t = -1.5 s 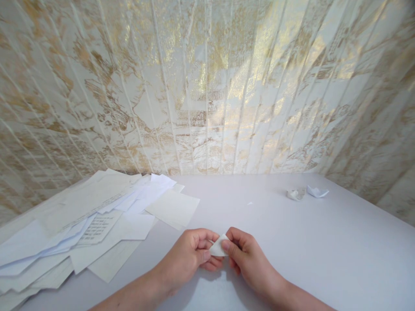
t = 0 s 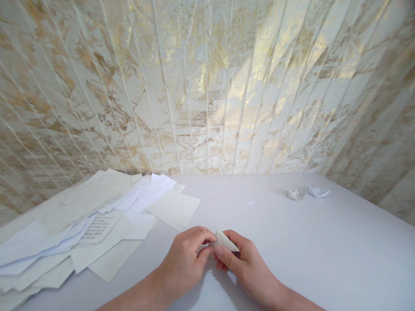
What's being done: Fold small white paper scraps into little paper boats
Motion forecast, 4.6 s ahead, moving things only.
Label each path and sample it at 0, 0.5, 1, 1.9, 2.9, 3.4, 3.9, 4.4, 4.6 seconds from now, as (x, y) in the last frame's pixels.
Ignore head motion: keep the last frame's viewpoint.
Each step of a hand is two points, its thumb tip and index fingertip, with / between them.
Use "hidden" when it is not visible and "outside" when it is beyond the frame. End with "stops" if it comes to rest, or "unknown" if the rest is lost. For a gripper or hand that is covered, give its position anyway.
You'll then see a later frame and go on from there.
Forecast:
left hand: (212, 247)/(218, 249) (215, 247)/(213, 230) (214, 245)/(220, 226) (212, 236)/(221, 231) (215, 248)/(218, 226) (219, 255)/(219, 230) (227, 246)/(218, 230) (222, 244)/(216, 232) (215, 237)/(216, 233)
right hand: (215, 247)/(213, 250) (218, 242)/(214, 260) (219, 241)/(215, 260) (220, 246)/(213, 262) (221, 249)/(229, 266) (226, 248)/(220, 243) (229, 248)/(216, 239) (230, 246)/(216, 239) (229, 245)/(216, 238)

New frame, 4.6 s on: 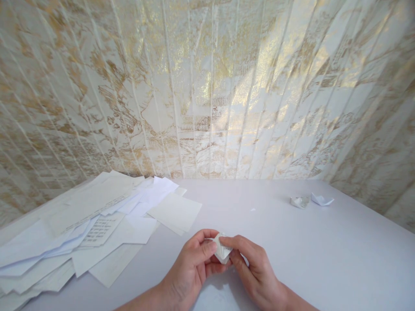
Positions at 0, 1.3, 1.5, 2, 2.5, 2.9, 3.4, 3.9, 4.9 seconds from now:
off-white folded paper boat: (222, 250) (223, 271) (221, 260) (226, 256) (220, 251) (220, 251) (220, 249) (221, 250) (219, 257)
left hand: (218, 244)/(219, 239) (223, 258)/(219, 271) (222, 256)/(220, 266) (224, 249)/(226, 256) (224, 255)/(222, 245) (222, 255)/(214, 232) (220, 257)/(214, 235) (221, 265)/(227, 241) (216, 249)/(215, 253)
right hand: (233, 253)/(219, 244) (229, 257)/(230, 268) (229, 252)/(227, 262) (224, 260)/(221, 260) (230, 261)/(221, 253) (231, 262)/(219, 257) (233, 260)/(221, 251) (234, 252)/(226, 246) (227, 254)/(221, 245)

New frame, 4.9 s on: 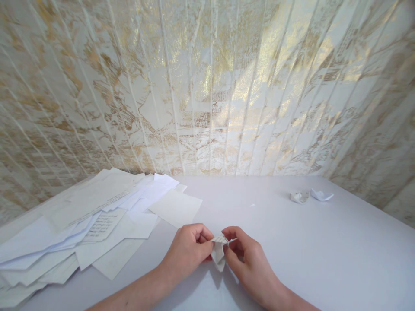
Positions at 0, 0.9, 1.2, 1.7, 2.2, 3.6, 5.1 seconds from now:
off-white folded paper boat: (219, 251) (220, 260) (222, 255) (221, 251) (218, 248) (219, 265) (222, 273)
left hand: (215, 243)/(214, 247) (215, 255)/(210, 251) (218, 236)/(213, 243) (217, 238)/(216, 239) (216, 236)/(221, 235) (223, 248)/(220, 245) (215, 251)/(209, 255)
right hand: (226, 248)/(221, 239) (228, 255)/(221, 238) (225, 246)/(223, 240) (223, 248)/(223, 241) (231, 235)/(221, 235) (228, 236)/(226, 260) (226, 254)/(226, 263)

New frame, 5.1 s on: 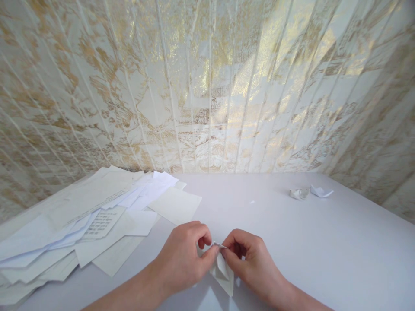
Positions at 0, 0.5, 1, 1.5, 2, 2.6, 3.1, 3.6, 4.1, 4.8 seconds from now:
off-white folded paper boat: (222, 269) (215, 253) (212, 255) (214, 253) (212, 258) (211, 258) (212, 254) (213, 252) (211, 247) (209, 259)
left hand: (215, 247)/(208, 251) (203, 239)/(199, 262) (201, 242)/(196, 262) (198, 252)/(195, 261) (205, 246)/(207, 251) (205, 245)/(207, 249) (196, 245)/(193, 255) (202, 240)/(195, 250) (203, 235)/(194, 245) (201, 243)/(205, 252)
right hand: (225, 250)/(225, 259) (223, 245)/(223, 240) (234, 256)/(222, 268) (234, 250)/(225, 259) (239, 256)/(219, 265) (237, 253)/(221, 262) (228, 250)/(223, 260) (232, 249)/(225, 260) (233, 246)/(225, 256) (232, 250)/(219, 258)

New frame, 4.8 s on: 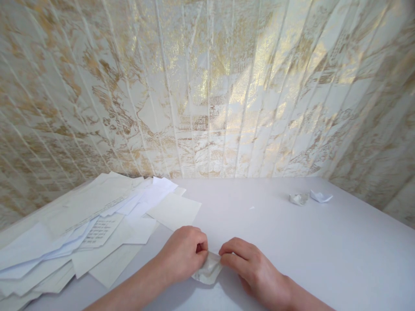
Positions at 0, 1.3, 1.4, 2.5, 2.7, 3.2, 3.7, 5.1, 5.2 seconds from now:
off-white folded paper boat: (209, 269) (211, 254) (212, 254) (211, 257) (212, 262) (209, 262) (235, 225) (308, 202) (308, 202)
left hand: (201, 251)/(205, 261) (193, 250)/(196, 254) (192, 251)/(196, 255) (196, 256)/(202, 245) (200, 250)/(200, 244) (198, 257)/(199, 255) (209, 245)/(203, 251) (213, 258)/(208, 265) (213, 258)/(208, 265)
right hand: (232, 259)/(219, 268) (237, 255)/(228, 266) (237, 255)/(229, 267) (236, 263)/(220, 272) (231, 261)/(221, 262) (235, 259)/(225, 268) (254, 230)/(247, 236) (312, 213)/(312, 219) (313, 212)/(312, 217)

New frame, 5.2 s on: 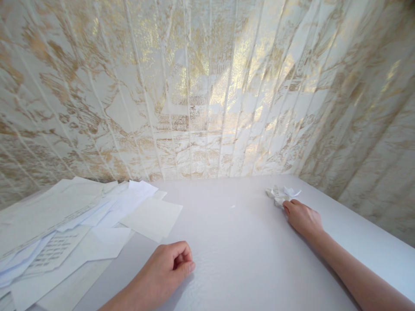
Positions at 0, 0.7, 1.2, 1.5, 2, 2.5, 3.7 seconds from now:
off-white folded paper boat: (281, 199) (279, 197) (276, 193) (270, 194) stops
flat off-white paper scrap: (152, 218) (152, 218) (152, 218) (152, 218) (151, 213) (152, 217) (171, 234)
left hand: (192, 264)/(187, 272) (191, 265)/(187, 274) (191, 265)/(188, 273) (172, 242)/(171, 218) (163, 228)/(163, 232) (150, 234)/(161, 235) (180, 277)/(193, 253)
right hand: (286, 207)/(285, 212) (284, 204)/(283, 209) (278, 199)/(275, 199) (257, 201)/(254, 196) (198, 235)/(195, 235) (197, 236)/(196, 241) (202, 250)/(192, 254)

